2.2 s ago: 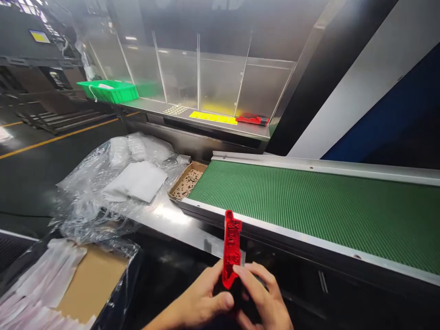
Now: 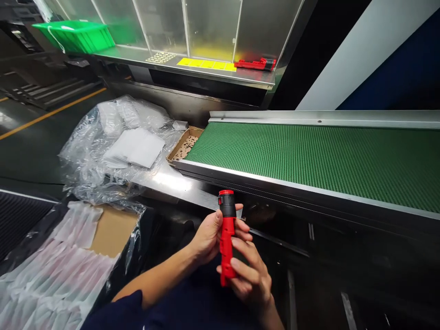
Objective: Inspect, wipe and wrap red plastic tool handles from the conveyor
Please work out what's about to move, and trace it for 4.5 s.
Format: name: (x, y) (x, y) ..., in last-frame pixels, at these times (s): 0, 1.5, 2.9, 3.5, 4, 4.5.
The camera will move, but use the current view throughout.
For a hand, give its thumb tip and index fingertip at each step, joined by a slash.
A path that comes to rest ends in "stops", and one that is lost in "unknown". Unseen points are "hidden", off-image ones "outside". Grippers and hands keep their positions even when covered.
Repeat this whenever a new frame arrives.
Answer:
red and black plastic tool handle: (227, 237) (233, 248) (195, 204) (135, 160) (143, 161) (151, 161)
left hand: (222, 211)/(240, 206) (244, 247)/(252, 231) (194, 210)/(206, 195) (131, 149)/(155, 152) (143, 164)/(160, 159) (148, 164)/(164, 158)
right hand: (222, 270)/(224, 263) (252, 234)/(255, 242) (206, 199)/(207, 201) (170, 129)/(173, 126) (146, 152)/(151, 158) (161, 156)/(157, 158)

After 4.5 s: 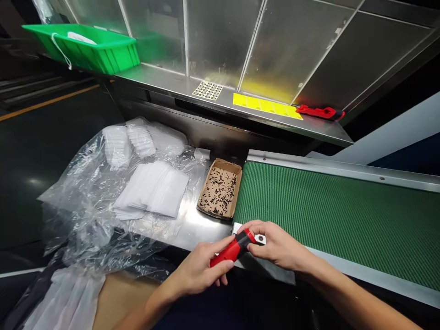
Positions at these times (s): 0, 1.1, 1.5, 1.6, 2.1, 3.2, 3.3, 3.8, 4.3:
red and black plastic tool handle: (230, 251) (209, 236) (211, 235) (211, 235) (214, 227) (206, 237) (205, 239) (207, 234) (200, 252)
left hand: (233, 264)/(239, 239) (215, 240)/(218, 214) (217, 238)/(218, 215) (217, 238)/(219, 215) (219, 231)/(216, 211) (214, 233)/(212, 208) (213, 232)/(212, 208) (214, 230)/(214, 206) (201, 244)/(207, 228)
right hand: (249, 247)/(241, 249) (224, 223)/(223, 227) (225, 221)/(227, 226) (226, 221)/(228, 226) (228, 214)/(224, 211) (220, 200)/(209, 198) (221, 201)/(209, 197) (216, 216)/(212, 191) (224, 227)/(213, 213)

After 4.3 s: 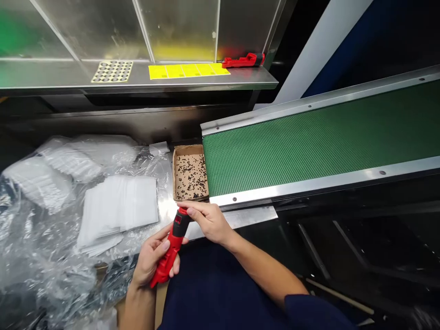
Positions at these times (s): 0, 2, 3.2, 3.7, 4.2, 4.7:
red and black plastic tool handle: (172, 247) (170, 264) outside outside outside outside
white wiping sponge: hidden (249, 219) outside outside (355, 326) outside
left hand: (171, 239)/(179, 219) (167, 265)/(174, 242) outside outside/(305, 304) outside outside/(281, 289)
right hand: (184, 213)/(174, 205) (235, 218)/(239, 215) outside/(332, 323) outside/(330, 322) outside/(319, 287) outside

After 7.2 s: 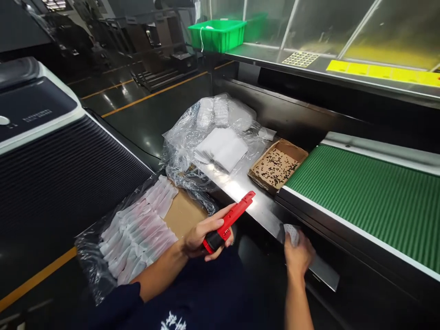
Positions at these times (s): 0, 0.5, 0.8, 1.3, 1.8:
red and black plastic tool handle: (229, 221) (231, 202) (246, 209) (256, 235) (272, 265)
left hand: (223, 221)/(236, 204) (224, 210)/(241, 191) (242, 211)/(255, 197) (254, 242)/(266, 219) (265, 250)/(277, 244)
right hand: (288, 230)/(295, 231) (291, 222)/(299, 231) (295, 238)/(315, 242) (283, 252)/(300, 250) (295, 289)/(285, 272)

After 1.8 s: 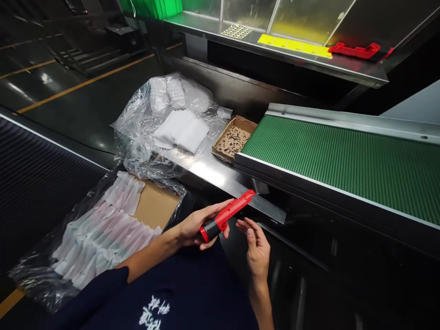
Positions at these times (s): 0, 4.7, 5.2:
white wiping sponge: hidden (277, 210) (220, 140)
left hand: (219, 203)/(233, 199) (275, 210)/(278, 208) (224, 142)/(227, 136)

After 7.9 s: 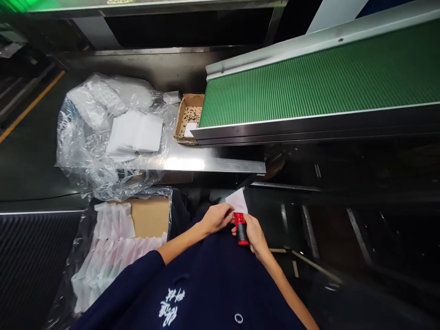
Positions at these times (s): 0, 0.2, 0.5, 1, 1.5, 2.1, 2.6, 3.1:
red and black plastic tool handle: (240, 223) (239, 223) (242, 229) (249, 213) (237, 220) (183, 226) (115, 232) hidden
white foam sleeve: (236, 203) (235, 207) (239, 218) (249, 217) (237, 221) (183, 228) (115, 232) (131, 225)
left hand: (231, 214)/(235, 213) (232, 225)/(232, 227) (238, 235)/(235, 237) (245, 228)/(247, 228) (236, 230)/(234, 223) (183, 235)/(186, 225) (125, 228)/(124, 226) (144, 213)/(145, 209)
right hand: (242, 211)/(235, 219) (243, 222)/(242, 235) (249, 237)/(251, 251) (252, 220)/(255, 236) (239, 227)/(245, 246) (179, 262)/(193, 266) (186, 244)/(194, 249) (179, 249)/(187, 252)

